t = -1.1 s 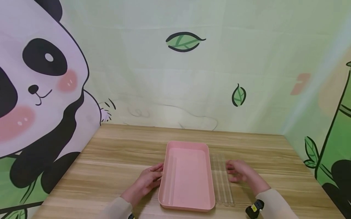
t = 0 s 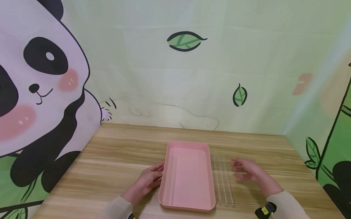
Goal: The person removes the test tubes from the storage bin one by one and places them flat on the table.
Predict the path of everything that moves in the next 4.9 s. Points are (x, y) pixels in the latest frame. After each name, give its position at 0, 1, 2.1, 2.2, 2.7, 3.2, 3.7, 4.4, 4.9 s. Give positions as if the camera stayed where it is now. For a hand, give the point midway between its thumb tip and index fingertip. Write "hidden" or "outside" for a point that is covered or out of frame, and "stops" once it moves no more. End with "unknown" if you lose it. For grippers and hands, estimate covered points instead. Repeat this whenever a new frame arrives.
right hand: (227, 155) (202, 150) (183, 152) (181, 153) (177, 160) (175, 161) (174, 164) stops

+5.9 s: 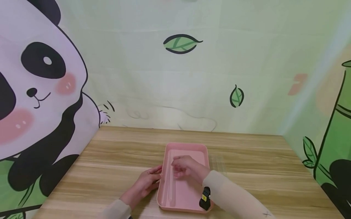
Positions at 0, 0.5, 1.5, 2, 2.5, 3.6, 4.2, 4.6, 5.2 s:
clear glass test tube: (172, 179) (172, 171) (193, 166) (212, 163) (226, 166) (235, 174) (232, 178) stops
right hand: (171, 158) (172, 152) (190, 146) (206, 145) (217, 147) (224, 155) (223, 160) stops

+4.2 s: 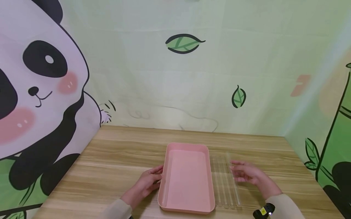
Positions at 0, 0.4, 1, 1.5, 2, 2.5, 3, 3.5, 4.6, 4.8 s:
right hand: (224, 161) (225, 162) (225, 163) (225, 163) (224, 163) (224, 163) (225, 162) (226, 163) (221, 149) (214, 148)

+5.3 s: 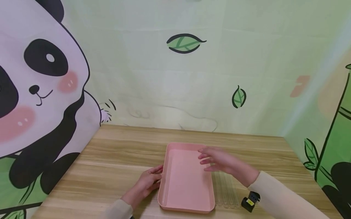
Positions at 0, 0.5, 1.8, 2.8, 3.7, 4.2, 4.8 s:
clear glass test tube: (167, 181) (167, 181) (167, 181) (167, 180) (167, 180) (170, 177) (176, 169)
right hand: (195, 149) (187, 148) (170, 157) (169, 160) (168, 159) (170, 156) (174, 151)

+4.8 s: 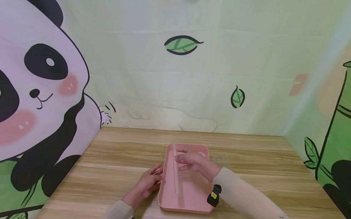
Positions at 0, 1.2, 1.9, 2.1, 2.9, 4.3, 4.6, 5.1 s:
clear glass test tube: (175, 170) (214, 170) (236, 173) (239, 175) (246, 179) (240, 181) stops
right hand: (174, 152) (207, 149) (224, 151) (227, 152) (235, 158) (230, 162) stops

